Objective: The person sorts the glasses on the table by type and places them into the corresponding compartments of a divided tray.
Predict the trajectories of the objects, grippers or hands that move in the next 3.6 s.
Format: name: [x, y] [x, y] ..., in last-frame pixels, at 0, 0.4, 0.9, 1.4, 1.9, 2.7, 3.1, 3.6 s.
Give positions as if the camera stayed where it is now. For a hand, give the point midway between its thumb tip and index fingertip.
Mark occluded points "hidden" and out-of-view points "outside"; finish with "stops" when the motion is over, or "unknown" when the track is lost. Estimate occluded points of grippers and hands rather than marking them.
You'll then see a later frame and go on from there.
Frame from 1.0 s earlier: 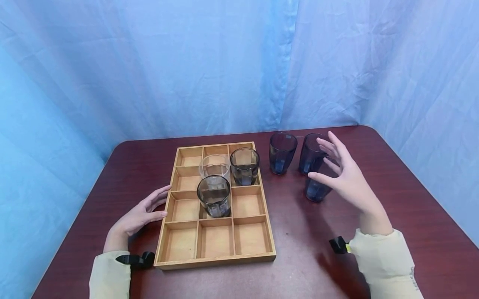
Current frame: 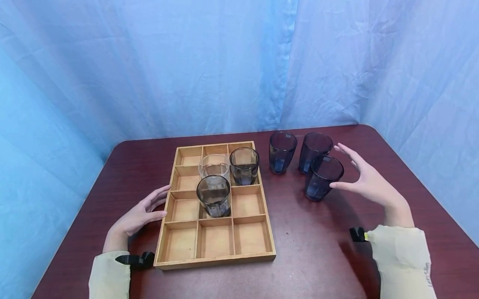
smoky gray glass tumbler: [323, 178] [323, 178] [323, 177] [323, 177] [322, 178] [309, 178] [299, 177] [288, 173]
right hand: [336, 164] [332, 166] [330, 169] [330, 169] [329, 169] [316, 173] [309, 176] [299, 173]

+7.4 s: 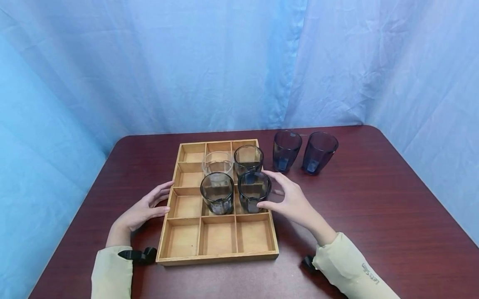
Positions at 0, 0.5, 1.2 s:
right hand: [263, 186] [271, 182] [287, 164]

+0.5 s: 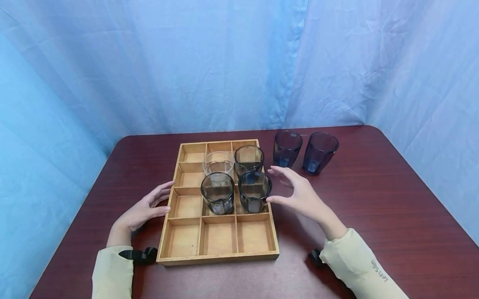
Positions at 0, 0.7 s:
right hand: [272, 182] [288, 164]

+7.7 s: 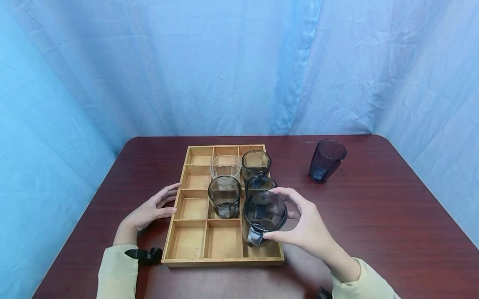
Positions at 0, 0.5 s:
smoky gray glass tumbler: [263, 217] [245, 216]
right hand: [270, 211] [252, 210]

